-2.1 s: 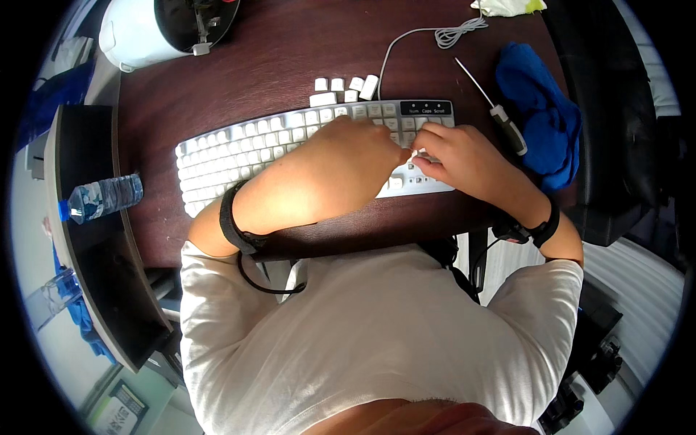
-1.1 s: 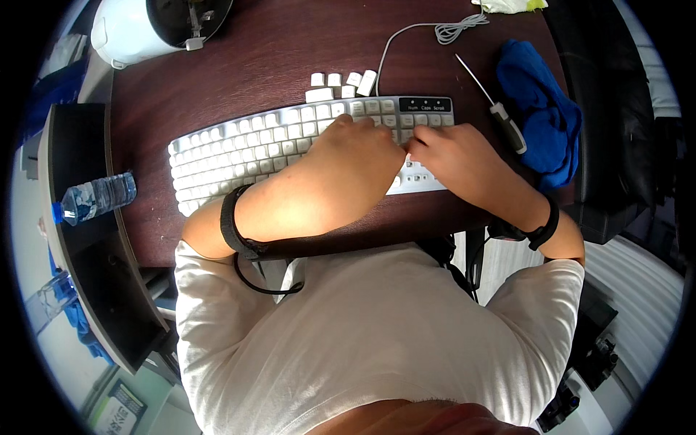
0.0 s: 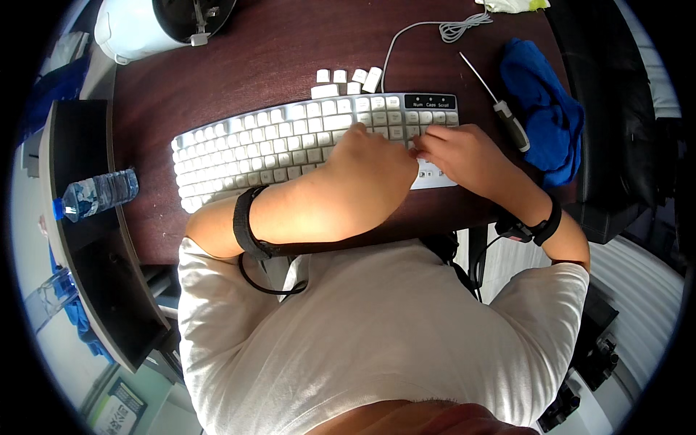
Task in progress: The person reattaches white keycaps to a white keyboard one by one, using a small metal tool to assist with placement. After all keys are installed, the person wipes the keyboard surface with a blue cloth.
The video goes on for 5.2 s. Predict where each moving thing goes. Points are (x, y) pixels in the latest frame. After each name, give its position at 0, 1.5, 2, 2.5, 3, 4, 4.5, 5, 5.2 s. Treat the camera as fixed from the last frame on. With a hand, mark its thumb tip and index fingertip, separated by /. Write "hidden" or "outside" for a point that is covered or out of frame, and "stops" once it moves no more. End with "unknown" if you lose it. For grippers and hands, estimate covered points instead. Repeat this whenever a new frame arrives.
small white keycap: (339, 76) hidden (349, 70) (416, 152) (414, 159) hidden hidden (416, 165) (418, 165)
left hand: (374, 178)/(401, 154) (384, 189)/(411, 146) (378, 190)/(399, 154) (368, 175)/(399, 146) (372, 175)/(406, 161) (369, 170)/(407, 161) (369, 170)/(410, 161) (378, 168)/(417, 157) (377, 171)/(418, 158)
right hand: (426, 155)/(418, 146) (335, 79)/(333, 64) (360, 79)/(363, 65) (421, 168)/(424, 158) (427, 172)/(427, 166) (429, 174)/(423, 163) (427, 174)/(429, 169) (428, 178)/(418, 162) (425, 177)/(421, 160)

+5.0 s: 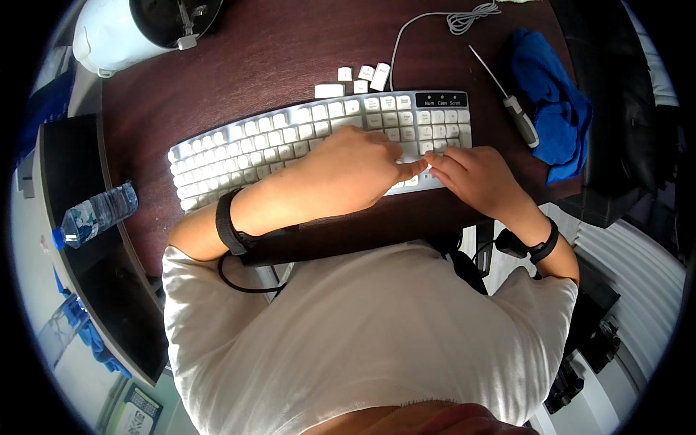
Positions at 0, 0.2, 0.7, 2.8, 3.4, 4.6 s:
small white keycap: (345, 74) (345, 74) (345, 74) (345, 74) (446, 117) (443, 162)
left hand: (389, 170)/(428, 158) (387, 173)/(430, 159) (382, 173)/(428, 163) (414, 180)/(411, 181) (388, 180)/(422, 160) (386, 176)/(436, 156)
right hand: (438, 176)/(428, 160) (435, 175)/(431, 159) (434, 171)/(429, 157) (380, 67)/(368, 50) (449, 127)/(448, 109) (452, 177)/(449, 164)

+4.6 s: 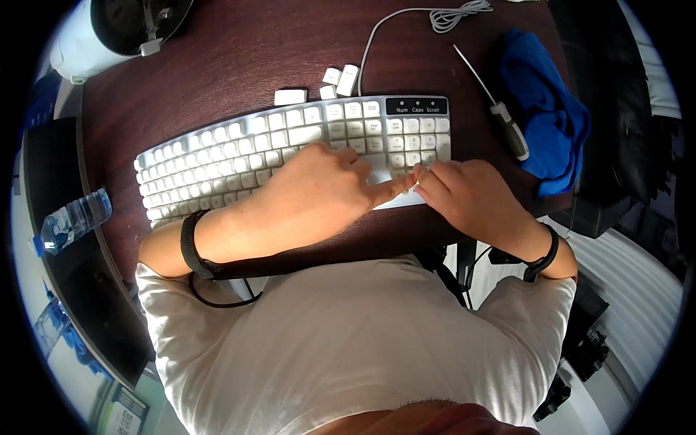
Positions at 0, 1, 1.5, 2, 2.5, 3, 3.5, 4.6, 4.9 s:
small white keycap: (332, 76) (332, 76) (332, 76) (332, 76) (332, 76) (332, 76) (332, 76) (372, 87) (436, 176)
left hand: (353, 192)/(410, 170) (356, 195)/(403, 172) (365, 182)/(413, 164) (363, 189)/(412, 168) (379, 210)/(408, 173) (380, 212)/(405, 175) (376, 198)/(413, 170) (376, 191)/(411, 168) (379, 201)/(412, 172)
right hand: (428, 192)/(426, 178) (427, 191)/(426, 180) (427, 183)/(419, 167) (419, 188)/(423, 177) (421, 190)/(432, 188) (420, 187)/(424, 184) (438, 163)/(444, 156) (384, 96)/(397, 91) (442, 177)/(448, 169)

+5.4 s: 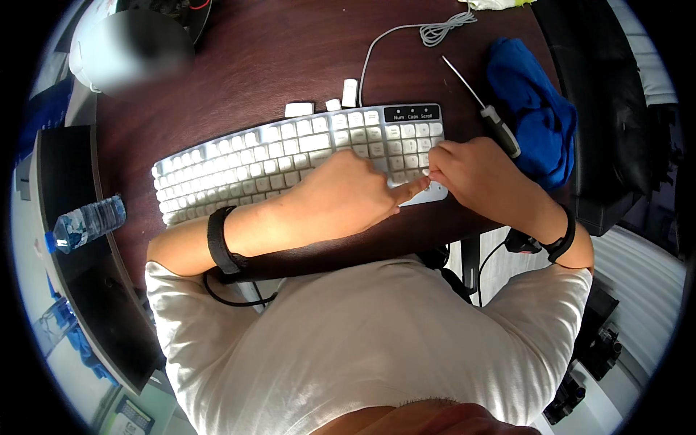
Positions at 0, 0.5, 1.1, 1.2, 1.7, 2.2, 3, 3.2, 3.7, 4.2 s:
left hand: (389, 208)/(420, 179) (386, 203)/(421, 177) (374, 192)/(417, 169) (375, 188)/(417, 164) (375, 189)/(416, 169) (371, 189)/(419, 172) (379, 185)/(423, 169) (374, 188)/(419, 168) (375, 198)/(417, 170) (383, 201)/(418, 171)
right hand: (442, 176)/(443, 170) (428, 170)/(439, 166) (428, 166)/(430, 157) (428, 162)/(430, 152) (437, 178)/(451, 180) (423, 183)/(433, 205) (423, 178)/(437, 204) (422, 177)/(439, 203) (424, 177)/(442, 201) (434, 180)/(454, 202)

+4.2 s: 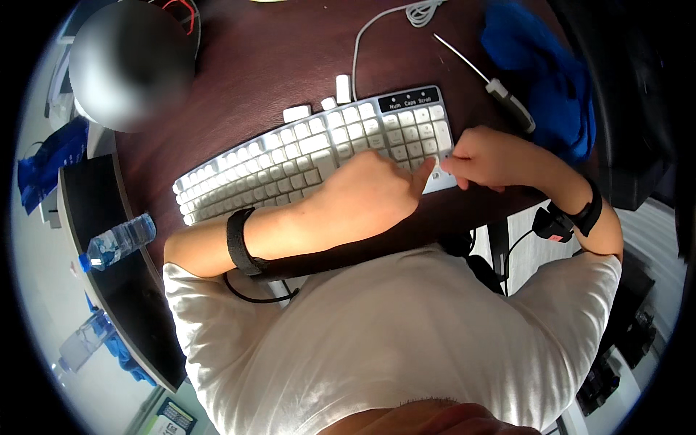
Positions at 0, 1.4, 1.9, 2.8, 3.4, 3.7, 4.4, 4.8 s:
long white keycap: (343, 89) (453, 157) (451, 162) stops
left hand: (392, 193)/(426, 157) (394, 184)/(438, 148) (397, 180)/(446, 150) stops
right hand: (444, 165)/(469, 186) (452, 164)/(469, 168) (451, 163)/(463, 174) (452, 162)/(462, 170) (445, 183)/(471, 195) stops

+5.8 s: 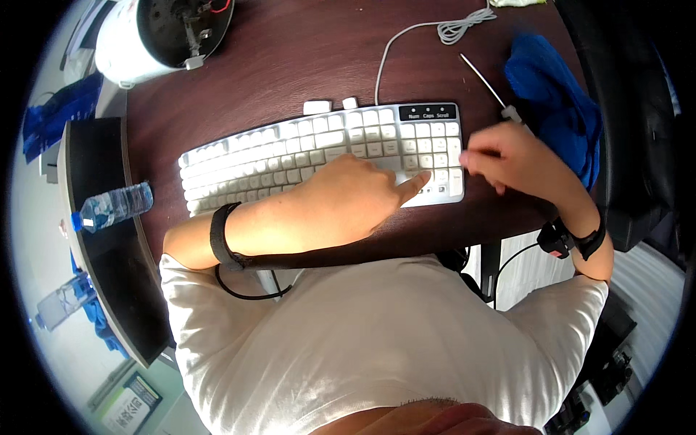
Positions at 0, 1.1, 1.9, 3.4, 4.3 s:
small white keycap: (349, 103) (355, 93) hidden (440, 192) (441, 190)
left hand: (380, 203)/(425, 171) (374, 210)/(416, 174) (381, 203)/(420, 168) (387, 214)/(432, 189) (394, 212)/(433, 188)
right hand: (460, 164)/(474, 174) (361, 94)/(361, 82) (457, 187)/(457, 172) (448, 202)/(441, 182) (501, 154)/(506, 132)

